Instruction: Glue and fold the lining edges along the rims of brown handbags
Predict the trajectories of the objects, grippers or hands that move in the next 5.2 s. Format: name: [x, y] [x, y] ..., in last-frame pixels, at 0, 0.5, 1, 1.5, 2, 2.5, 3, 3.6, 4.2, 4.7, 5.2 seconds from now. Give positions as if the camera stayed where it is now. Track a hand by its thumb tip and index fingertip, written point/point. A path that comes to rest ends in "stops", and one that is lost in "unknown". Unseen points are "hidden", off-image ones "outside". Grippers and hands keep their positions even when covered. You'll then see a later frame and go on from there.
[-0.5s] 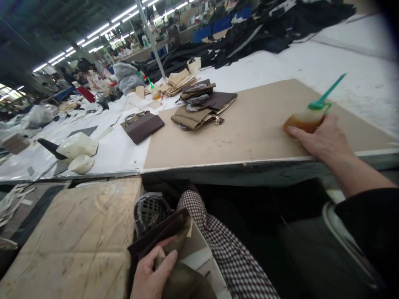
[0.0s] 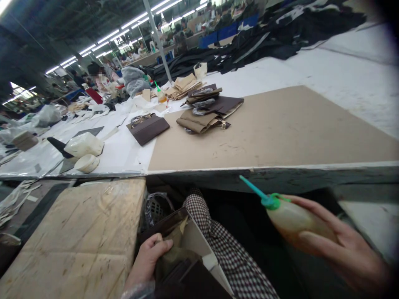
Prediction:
amber glue bottle with green nozzle: [298, 221] [253, 232] [233, 239] [224, 241] [231, 250] [233, 252] [234, 255] [238, 261] [253, 274] [253, 271] [260, 280]
brown handbag with olive lining: [182, 259] [182, 263] [182, 264] [181, 263] [184, 266] [183, 268] [184, 269] [185, 270] [186, 273] stops
left hand: [171, 240]/[157, 250] [171, 241]/[156, 254] [169, 242]/[155, 255] [168, 243]/[155, 255] [172, 245]/[157, 257] [171, 247]/[157, 258] [171, 248]/[157, 258] [172, 247]/[158, 259] [176, 250]/[159, 261] [176, 250]/[159, 262] [179, 252]/[162, 263]
right hand: [292, 226]/[287, 200] [253, 235]/[254, 211] [232, 246]/[230, 220] [231, 248]/[221, 224] [249, 257]/[224, 233] [253, 258]/[226, 234] [252, 260]/[229, 235] [262, 272]/[228, 243] [273, 288]/[238, 255] [267, 281]/[238, 249] [271, 292]/[242, 259]

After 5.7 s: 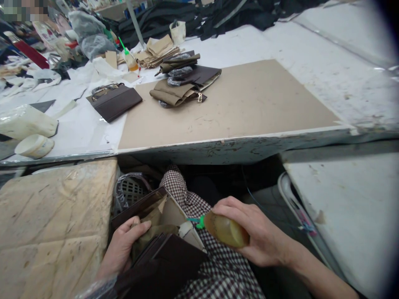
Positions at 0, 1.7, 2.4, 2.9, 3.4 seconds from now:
amber glue bottle with green nozzle: [225, 229] [287, 94] [314, 101] stops
brown handbag with olive lining: [160, 238] [160, 269] [153, 293] [139, 290] [154, 268]
left hand: [152, 222]/[135, 233] [150, 269]/[130, 294] [134, 292]/outside [96, 288]/outside [113, 262]/[112, 253]
right hand: [231, 236]/[213, 213] [271, 104]/[297, 88] [276, 210]/[268, 194] unknown

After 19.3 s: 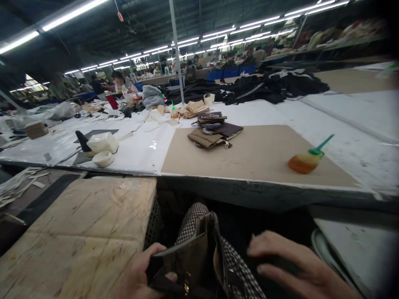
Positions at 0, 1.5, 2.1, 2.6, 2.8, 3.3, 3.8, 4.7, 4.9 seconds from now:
brown handbag with olive lining: [193, 264] [180, 254] [184, 257] [185, 256] [188, 253] [192, 248] [190, 248] [194, 266] [218, 288]
left hand: [174, 276]/[169, 270] [161, 267]/[161, 256] [166, 240]/[165, 248] [184, 235]/[177, 242] [186, 232]/[177, 241] [185, 232]/[182, 243] [191, 234]/[187, 235] [189, 238]/[193, 235] [171, 246]/[185, 242]

